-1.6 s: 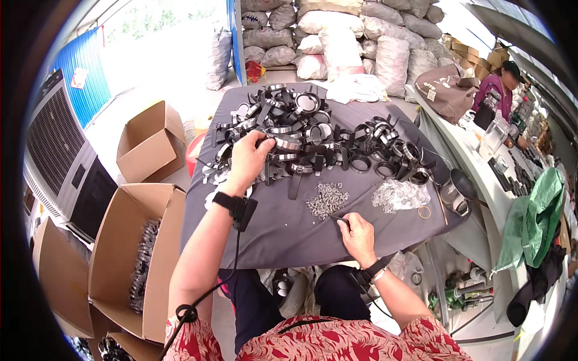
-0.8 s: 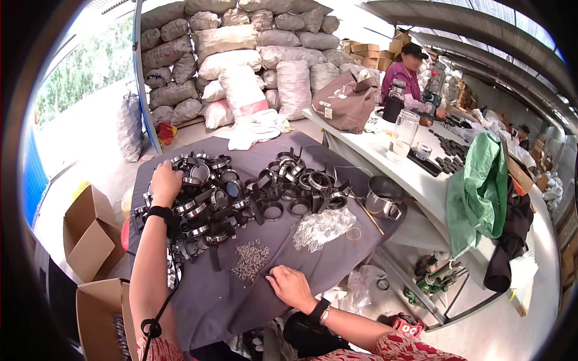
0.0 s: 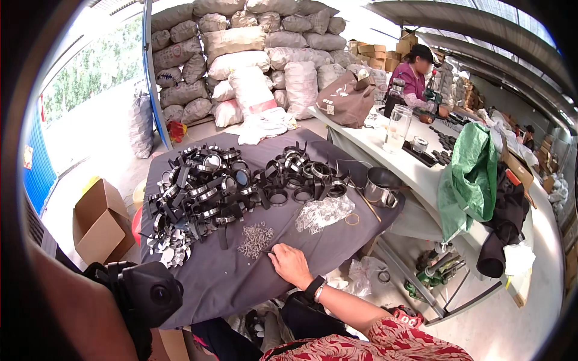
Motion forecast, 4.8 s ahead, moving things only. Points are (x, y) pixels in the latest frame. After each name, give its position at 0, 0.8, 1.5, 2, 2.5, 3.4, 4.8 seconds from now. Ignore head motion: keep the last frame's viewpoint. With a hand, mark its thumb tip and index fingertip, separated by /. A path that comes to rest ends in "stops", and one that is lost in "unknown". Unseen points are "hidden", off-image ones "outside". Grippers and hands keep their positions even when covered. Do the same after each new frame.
black ring with metal band and handle: (278, 197) (278, 197) (278, 197) (278, 197) (280, 195) (242, 218) (201, 285)
round metal lid with tab: hidden hidden hidden hidden (188, 273) (188, 272) (189, 255)
right hand: (271, 254)/(279, 254) (277, 257)/(284, 254) (273, 251)/(275, 248) (285, 226)/(287, 223) (277, 207)/(277, 206) (249, 198)/(249, 208) (200, 255)/(200, 249)

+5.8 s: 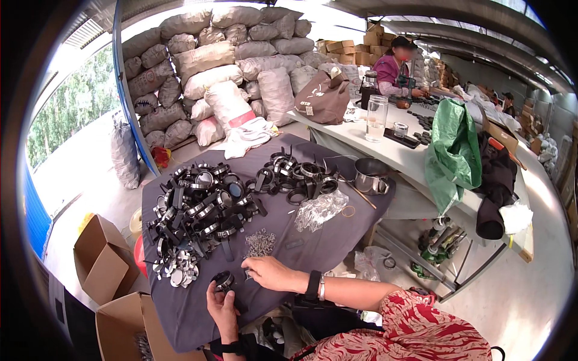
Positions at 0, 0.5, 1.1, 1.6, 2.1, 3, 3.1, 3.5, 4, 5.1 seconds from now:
round metal lid with tab: (247, 273) (217, 274) (221, 276) (218, 278) (216, 279) (191, 276) (189, 276) hidden hidden hidden
left hand: (231, 293)/(215, 282) (236, 291)/(212, 279) (238, 290)/(218, 277) (240, 288)/(228, 277) (239, 288)/(229, 278) (229, 287)/(225, 280) (229, 290)/(226, 283) stops
right hand: (249, 271)/(246, 269) (227, 269)/(228, 265) (235, 283)/(227, 278) (238, 285)/(229, 283) (236, 283)/(230, 281) (204, 270)/(200, 265) (195, 275)/(189, 269) (209, 267)/(210, 265) (216, 273)/(215, 267) (253, 262)/(254, 260)

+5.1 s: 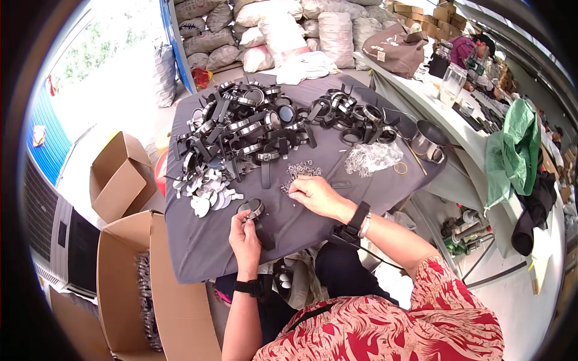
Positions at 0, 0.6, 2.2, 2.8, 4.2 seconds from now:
small metal spring: hidden hidden (294, 185) (281, 199) (277, 211)
right hand: (293, 195)/(294, 193) (315, 177)/(315, 173) (294, 185)/(292, 184) (285, 193)/(281, 189) (282, 212)/(283, 209)

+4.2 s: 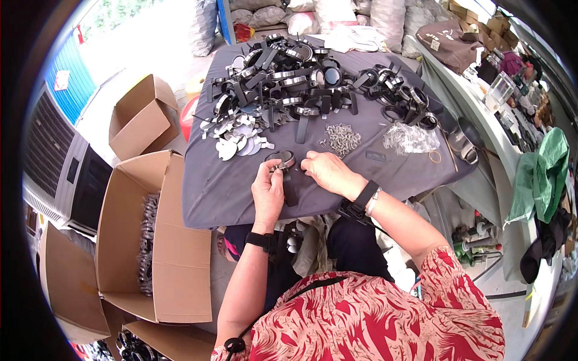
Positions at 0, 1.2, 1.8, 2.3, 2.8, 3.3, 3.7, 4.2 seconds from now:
small metal spring: (303, 170) (280, 167) hidden hidden hidden hidden hidden hidden
right hand: (309, 171)/(311, 168) (291, 167)/(295, 163) (382, 144)/(383, 144) (373, 144)/(375, 145) (371, 145)/(372, 145) (373, 136)/(376, 132) (302, 166)/(298, 166) (290, 165)/(288, 162)

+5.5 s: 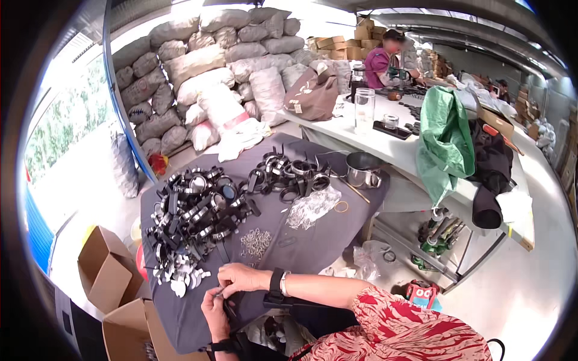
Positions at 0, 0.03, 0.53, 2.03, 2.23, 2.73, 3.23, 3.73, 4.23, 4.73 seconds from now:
black ring with metal band and handle: (226, 299) (225, 299) (220, 287) (224, 295) (222, 292) (233, 281) (168, 169) hidden hidden hidden
round metal lid with tab: hidden hidden hidden hidden hidden (232, 278) (167, 167) hidden hidden hidden
left hand: (216, 290)/(220, 287) (218, 290)/(221, 287) (218, 287)/(217, 279) (227, 296)/(224, 293) (227, 295)/(222, 293) (226, 290)/(221, 291) (163, 190)/(162, 190) (236, 280)/(239, 283) (242, 286)/(242, 287) (243, 284)/(243, 285)
right hand: (224, 292)/(227, 282) (225, 294)/(228, 283) (229, 287)/(234, 279) (229, 292)/(227, 283) (226, 289)/(222, 282) (238, 271)/(240, 267) (267, 264)/(270, 260) (266, 258)/(272, 256) (271, 208)/(273, 199) (270, 183)/(272, 183)

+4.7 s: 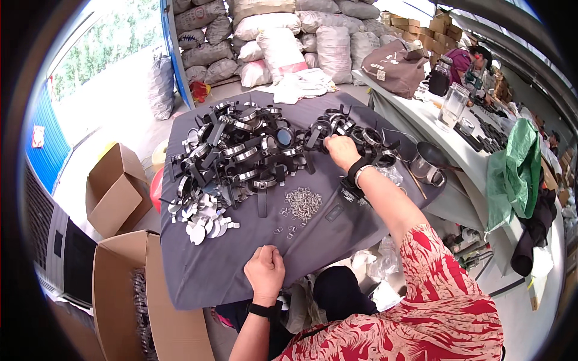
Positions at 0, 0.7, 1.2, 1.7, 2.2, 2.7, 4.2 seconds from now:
black ring with metal band and handle: hidden (364, 137) (335, 153) (245, 247) (252, 250) (248, 249) (252, 242)
round metal lid with tab: hidden hidden hidden hidden (236, 219) (238, 221) (250, 234)
left hand: (275, 250)/(275, 251) (274, 251)/(274, 252) (267, 250)/(266, 246) (245, 249)/(240, 238) (269, 257)/(249, 243) (261, 255)/(246, 239) (257, 246)/(256, 239)
right hand: (331, 144)/(333, 145) (358, 135)/(358, 135) (347, 154)/(347, 157) (274, 267)/(277, 272) (244, 223)/(244, 216) (250, 211)/(252, 210) (291, 220)/(290, 218)

